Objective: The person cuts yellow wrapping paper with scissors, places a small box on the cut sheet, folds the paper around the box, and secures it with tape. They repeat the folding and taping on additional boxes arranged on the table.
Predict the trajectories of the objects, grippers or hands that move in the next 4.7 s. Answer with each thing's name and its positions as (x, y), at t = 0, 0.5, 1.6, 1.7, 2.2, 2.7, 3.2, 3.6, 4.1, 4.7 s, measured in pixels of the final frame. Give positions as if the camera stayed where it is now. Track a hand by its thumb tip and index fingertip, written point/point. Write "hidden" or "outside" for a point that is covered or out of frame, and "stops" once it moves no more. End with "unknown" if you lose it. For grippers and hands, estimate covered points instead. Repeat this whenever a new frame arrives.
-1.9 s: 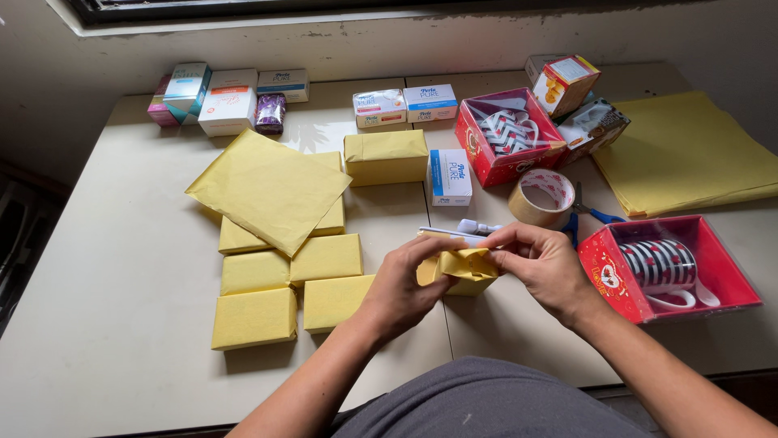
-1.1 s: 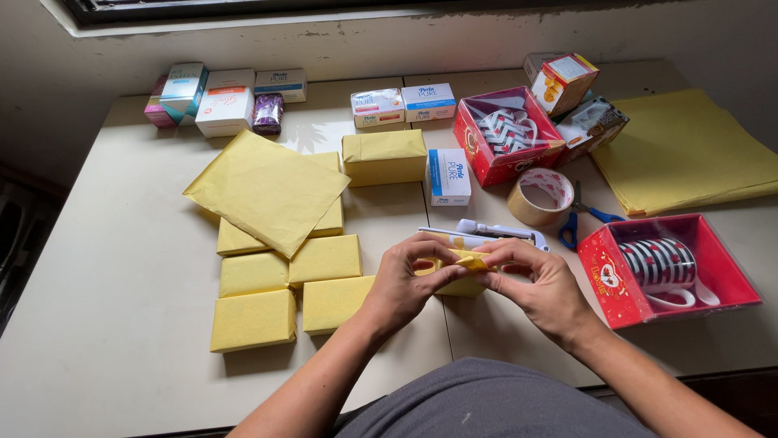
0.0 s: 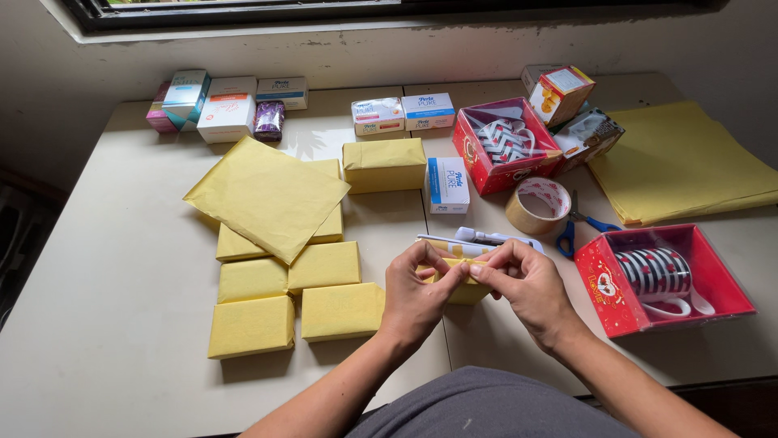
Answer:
left hand: (465, 263)/(446, 275) (463, 267)/(441, 272) (459, 265)/(454, 259) stops
right hand: (477, 269)/(486, 272) (481, 266)/(477, 251) (468, 234)/(469, 229) (473, 247)/(475, 242) (473, 259)/(469, 255) (472, 251)/(465, 252) (471, 255)/(465, 259) (466, 258)/(465, 258) (474, 245)/(472, 242) (468, 254)/(466, 247)

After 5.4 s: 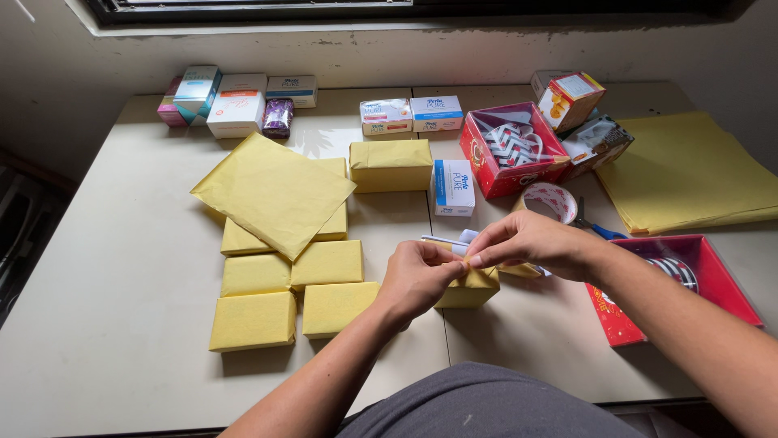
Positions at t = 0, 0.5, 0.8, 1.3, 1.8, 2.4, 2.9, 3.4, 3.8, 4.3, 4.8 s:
small yellow wrapped box: (468, 286) (471, 283) (467, 284) (469, 286) (466, 288) (429, 221) (380, 204) (374, 197) stops
cut sheet of yellow wrapping paper: (274, 193) (274, 193) (274, 193) (274, 193) (274, 193) (274, 193) (272, 192) (280, 187) (327, 240) (335, 248) (335, 245)
white handheld tape dispenser: (466, 243) (466, 243) (466, 243) (466, 243) (466, 243) (466, 243) (466, 243) (481, 250) (475, 249) stops
left hand: (463, 265)/(459, 268) (464, 266)/(459, 265) (463, 265)/(460, 267) (457, 267)/(461, 264) (454, 265)/(454, 263) (396, 247)/(383, 229) (346, 270)/(331, 235) (334, 266)/(314, 240) (419, 283)/(401, 268) (284, 256)/(235, 226) (273, 245)/(268, 265)
right hand: (480, 263)/(470, 262) (486, 246)/(479, 261) (479, 266)/(474, 263) (483, 272)/(470, 265) (479, 296)/(475, 279) (465, 218)/(470, 213) (407, 220)/(402, 214) (469, 260)/(462, 258) (482, 272)/(476, 261) (451, 202)/(472, 185) (433, 191)/(459, 192)

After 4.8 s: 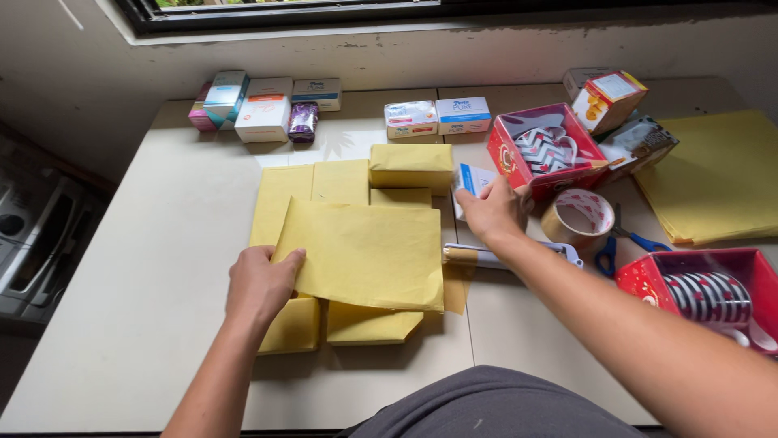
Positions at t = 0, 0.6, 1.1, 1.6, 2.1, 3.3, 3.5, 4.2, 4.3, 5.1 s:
cut sheet of yellow wrapping paper: (361, 253) (345, 276) (383, 280) (378, 275) (381, 275) (377, 276) (380, 278) (391, 274) stops
white and blue soap box: (475, 189) (387, 232) (365, 258) hidden hidden hidden hidden hidden hidden hidden
left hand: (300, 252)/(294, 271) (297, 275)/(306, 327) (362, 277)/(357, 281) (367, 281)/(358, 260) (388, 285)/(361, 243) (356, 271)/(362, 263) (373, 283)/(366, 262) (382, 294)/(376, 258) stops
right hand: (459, 196)/(486, 197) (378, 254)/(406, 252) (372, 284)/(382, 267) (383, 273)/(378, 257) (396, 260)/(397, 261) (380, 251)/(381, 234) (387, 251)/(391, 254) (508, 283)/(517, 256) (521, 283)/(531, 254) (513, 271)/(522, 260)

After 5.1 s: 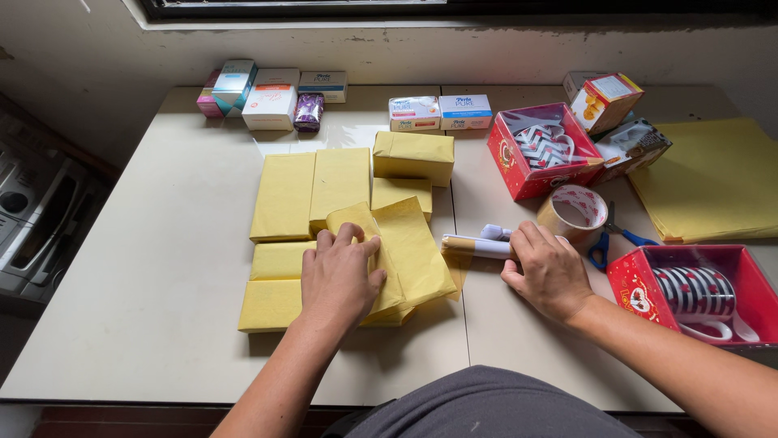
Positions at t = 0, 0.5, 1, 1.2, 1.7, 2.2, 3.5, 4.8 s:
right hand: (510, 262)/(519, 251) (510, 264)/(520, 252) (511, 263)/(519, 254) (511, 262)/(519, 253) (511, 263)/(519, 253) (513, 265)/(520, 256) (515, 261)/(521, 255) (398, 245)/(393, 241)

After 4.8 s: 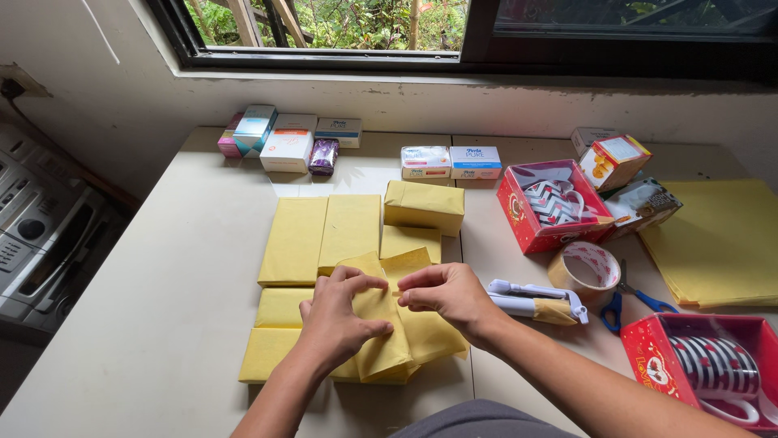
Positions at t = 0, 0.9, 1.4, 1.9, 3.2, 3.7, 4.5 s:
left hand: (389, 334)/(383, 290) (390, 332)/(383, 288) (390, 332)/(384, 288) (391, 333)/(385, 289) (391, 296)/(383, 289) (398, 303)/(379, 285) (491, 328)/(514, 294)
right hand: (407, 293)/(402, 288) (404, 290)/(396, 288) (404, 284)/(404, 281) (405, 277)/(400, 283) (398, 294)/(402, 296) (410, 303)/(418, 311) (557, 313)/(563, 308)

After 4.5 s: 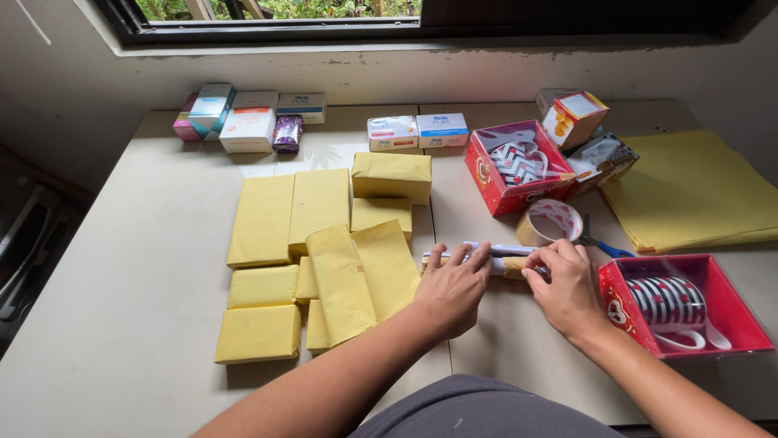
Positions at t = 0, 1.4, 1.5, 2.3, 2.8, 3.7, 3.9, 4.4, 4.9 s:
white handheld tape dispenser: (498, 260) (493, 264) (493, 265) (489, 264) (486, 269) (481, 263) stops
left hand: (464, 292)/(484, 258) (464, 291)/(481, 257) (460, 294)/(477, 260) (479, 299)/(470, 287) (496, 288)/(504, 275) (506, 284)/(502, 285) (505, 288)/(503, 287) (507, 304)/(506, 306) (494, 306)/(504, 300)
right hand: (526, 272)/(531, 267) (515, 333)/(520, 326) (522, 325)/(524, 312) (523, 300)/(524, 295) (521, 316)/(520, 277) (535, 278)/(524, 265) (520, 269)/(514, 253) (519, 276)/(515, 256) (517, 272)/(512, 250)

